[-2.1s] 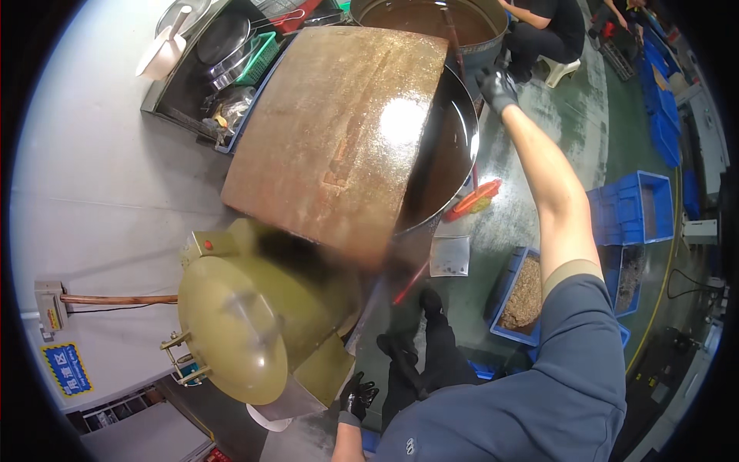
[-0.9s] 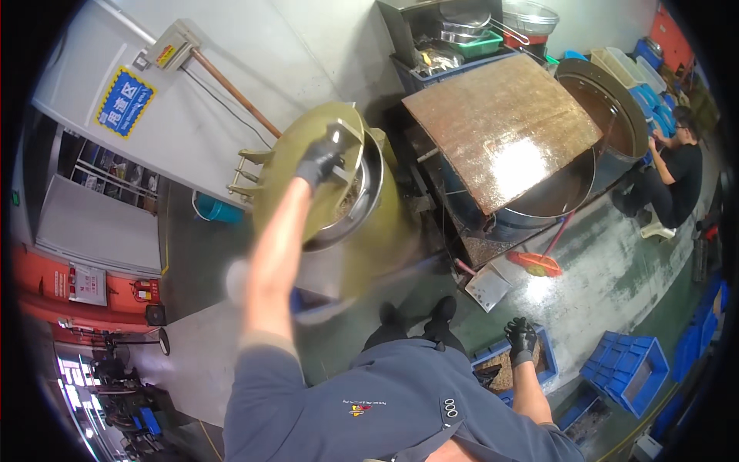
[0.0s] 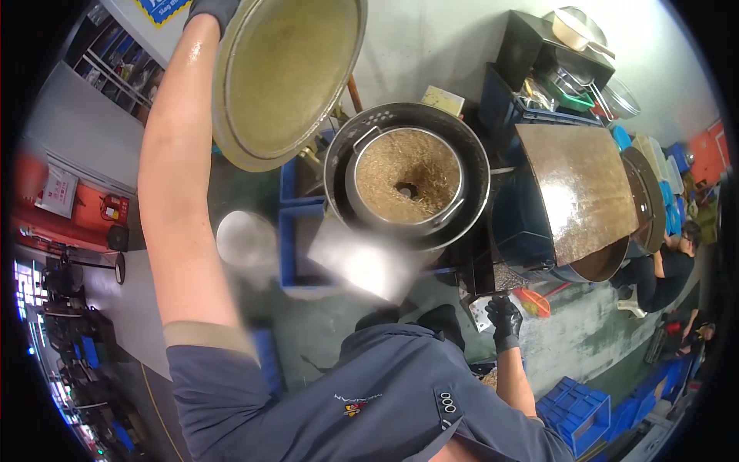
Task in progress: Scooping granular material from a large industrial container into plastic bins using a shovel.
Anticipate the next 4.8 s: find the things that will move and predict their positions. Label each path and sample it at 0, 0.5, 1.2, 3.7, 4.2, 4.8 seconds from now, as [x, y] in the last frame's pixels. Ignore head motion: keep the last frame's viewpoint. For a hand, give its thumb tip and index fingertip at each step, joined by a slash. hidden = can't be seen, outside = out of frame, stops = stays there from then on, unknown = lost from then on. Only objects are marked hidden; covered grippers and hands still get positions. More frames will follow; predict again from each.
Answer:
metal shovel with wooden handle: [354, 95] [354, 95] [350, 91] [554, 244] [485, 224] [499, 261]
left hand: outside [325, 202]/[317, 191] [327, 204]/[312, 201] [534, 201]/[547, 206] [444, 187]/[457, 187] [452, 209]/[470, 217]
right hand: [507, 296]/[496, 298] [502, 204]/[498, 204] [349, 54]/[352, 48] unknown

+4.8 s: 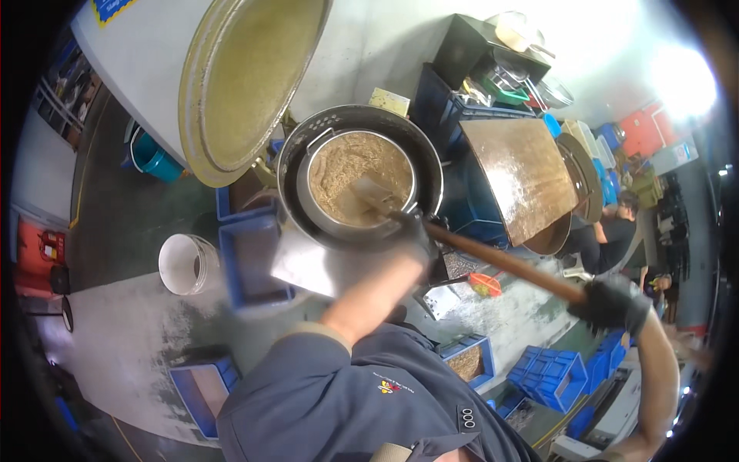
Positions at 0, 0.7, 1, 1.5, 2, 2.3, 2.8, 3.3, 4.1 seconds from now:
metal shovel with wooden handle: [468, 246] [463, 259] [465, 254] [462, 239] [471, 239] [474, 248] [459, 257] [463, 261] [479, 256]
left hand: [401, 206]/[419, 210] [411, 213]/[422, 218] [413, 211]/[424, 215] [426, 209]/[436, 212] [424, 201]/[434, 204] [421, 203]/[432, 207] [418, 214]/[427, 219] [427, 216]/[437, 221] [432, 213]/[443, 217]
right hand: [571, 304]/[590, 304] [561, 322]/[569, 324] [563, 318]/[572, 321] [582, 309]/[591, 307] [576, 303]/[584, 301] [575, 315]/[583, 316] [564, 342]/[573, 341] [563, 353]/[569, 355] [598, 318]/[605, 314]

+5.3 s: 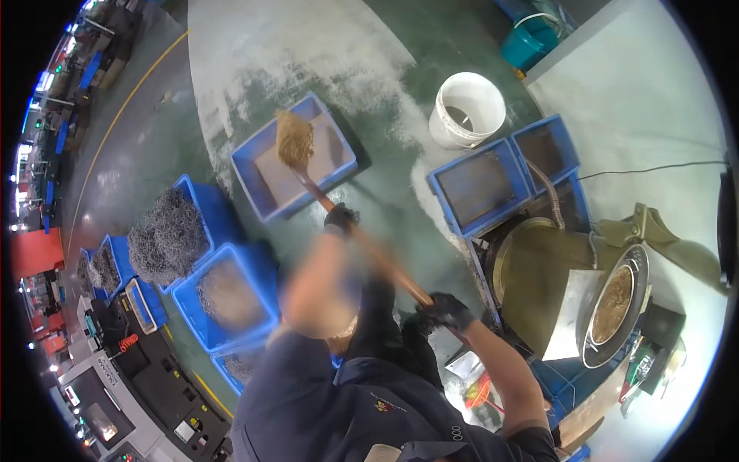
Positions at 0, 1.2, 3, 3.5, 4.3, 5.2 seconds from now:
metal shovel with wooden handle: [364, 240] [410, 274] [643, 376] [600, 367] [580, 383] [561, 384]
left hand: [345, 202]/[347, 206] [417, 263]/[418, 268] [648, 377]/[646, 383] [602, 336]/[603, 344] [582, 358]/[581, 364] [567, 350]/[565, 353]
right hand: [422, 311]/[428, 309] [442, 354]/[449, 347] unknown

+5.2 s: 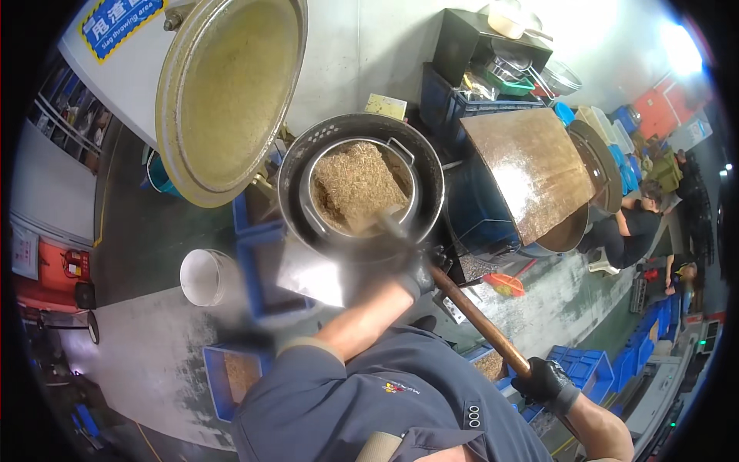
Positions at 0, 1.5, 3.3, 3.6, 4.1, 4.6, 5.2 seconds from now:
metal shovel with wooden handle: [445, 283] [467, 302] [305, 382] [310, 366] [302, 380] [296, 381] [309, 380]
left hand: [427, 243]/[431, 246] [430, 258]/[439, 259] [303, 366]/[305, 365] [315, 347]/[316, 347] [296, 361]/[298, 360] [290, 365]/[291, 364] [305, 364]/[307, 364]
right hand: [515, 383]/[525, 378] [580, 354]/[586, 349] [339, 409]/[344, 403] [349, 397]/[353, 394] [326, 406]/[331, 404] [326, 408]/[330, 404] [338, 407]/[344, 406]

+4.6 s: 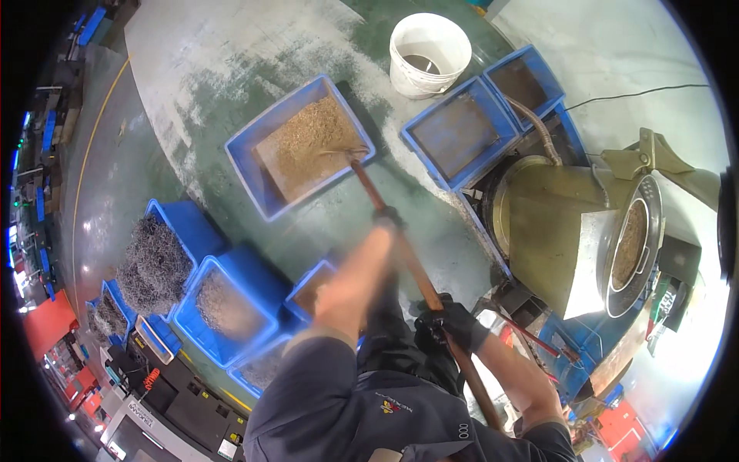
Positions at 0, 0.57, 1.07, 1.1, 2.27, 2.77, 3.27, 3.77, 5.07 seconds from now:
metal shovel with wooden handle: [398, 237] [404, 250] [462, 316] [467, 324] [659, 313] [627, 326] [612, 340] [606, 349] [604, 355]
left hand: [390, 205]/[393, 207] [398, 222]/[400, 224] [443, 257]/[439, 264] [453, 270]/[451, 275] [674, 308]/[675, 314] [628, 307]/[623, 316] [612, 325]/[609, 330] [607, 330]/[604, 339] [608, 323]/[606, 329]
right hand: [427, 317]/[424, 313] [429, 325]/[433, 330] [507, 387]/[513, 382] [507, 391]/[512, 385] unknown

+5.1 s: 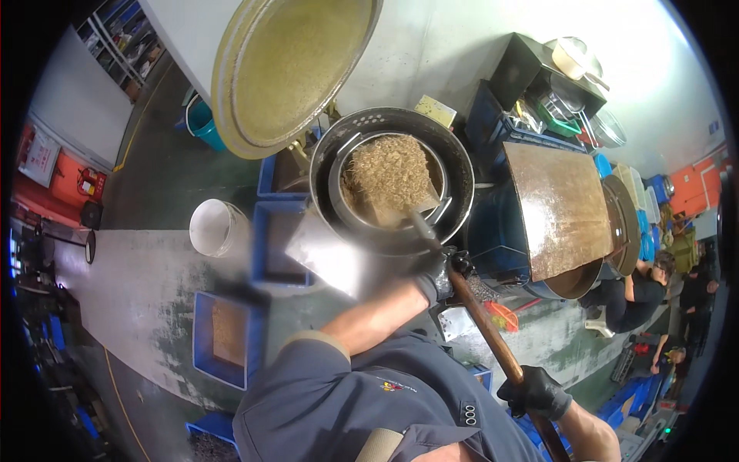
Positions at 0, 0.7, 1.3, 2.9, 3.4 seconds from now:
metal shovel with wooden handle: [460, 283] [454, 311] [287, 368] [353, 342] [520, 215]
left hand: [454, 245]/[458, 251] [436, 262]/[445, 262] [269, 341]/[275, 341] [349, 337]/[352, 326] [541, 208]/[545, 208]
right hand: [502, 393]/[509, 391] [543, 403]/[547, 400] [368, 408]/[370, 398] [452, 370]/[455, 365] [661, 289]/[664, 286]

